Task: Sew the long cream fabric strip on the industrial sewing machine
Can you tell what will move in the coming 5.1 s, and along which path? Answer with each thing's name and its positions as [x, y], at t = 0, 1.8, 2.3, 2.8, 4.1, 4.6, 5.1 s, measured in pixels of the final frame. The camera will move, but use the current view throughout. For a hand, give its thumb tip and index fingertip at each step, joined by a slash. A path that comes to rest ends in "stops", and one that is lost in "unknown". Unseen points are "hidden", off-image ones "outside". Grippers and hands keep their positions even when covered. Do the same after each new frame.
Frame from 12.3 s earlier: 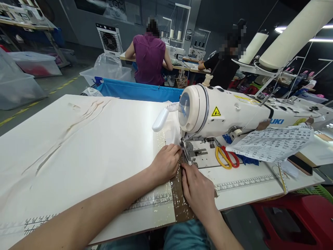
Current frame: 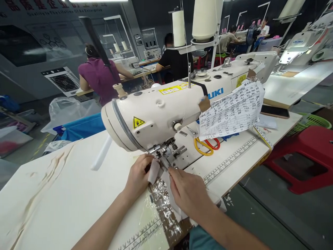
sheer cream fabric strip: [165, 181] [192, 205] [185, 212] [186, 220] [169, 204] [162, 214] [161, 189]
wooden-handled awl: [171, 169] hidden hidden [203, 207] [175, 185] [150, 223] [169, 172]
left hand: [155, 162]/[157, 163] [157, 176]/[166, 165] [152, 176]/[164, 163] [153, 170]/[164, 164] [154, 171]/[160, 161] [158, 164]/[160, 166] [156, 160]/[155, 166]

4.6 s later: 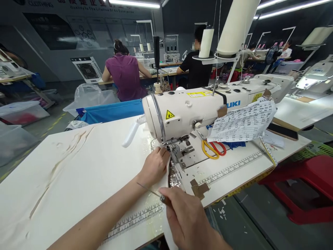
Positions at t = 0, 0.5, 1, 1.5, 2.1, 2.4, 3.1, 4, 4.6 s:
sheer cream fabric strip: [168, 198] [168, 178] [167, 178] [168, 178] [167, 179] [167, 178] [167, 180] [167, 180] [180, 202]
wooden-handled awl: [162, 199] [177, 166] [177, 166] [175, 165] [176, 165] [176, 165] [175, 165] [175, 167] [195, 202]
left hand: [167, 157]/[168, 160] [166, 153]/[165, 158] [167, 153]/[165, 158] [167, 153]/[166, 157] [166, 152]/[166, 156] [166, 152]/[166, 156] [166, 154]/[166, 155] [164, 157]/[170, 158] [167, 167]/[173, 160]
right hand: [172, 201]/[160, 192] [183, 173]/[177, 165] [182, 172]/[177, 164] [180, 172]/[176, 164] [181, 172]/[176, 165] [181, 172]/[176, 164] [180, 172]/[176, 163] [182, 174]/[178, 164] [203, 209]/[191, 199]

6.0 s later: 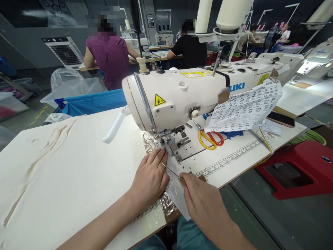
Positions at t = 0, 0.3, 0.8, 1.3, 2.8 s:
sheer cream fabric strip: [176, 187] [173, 184] [168, 179] [168, 179] [151, 145]
wooden-handled awl: [181, 179] [178, 177] [173, 170] [176, 178] [197, 172]
left hand: [165, 169]/[170, 154] [166, 168]/[171, 155] [161, 159]/[164, 148] [167, 165]/[169, 154] [170, 169]/[170, 155]
right hand: [190, 186]/[179, 178] [186, 182]/[176, 176] [179, 176]/[172, 170] [183, 183]/[174, 182] [192, 175]/[189, 171]

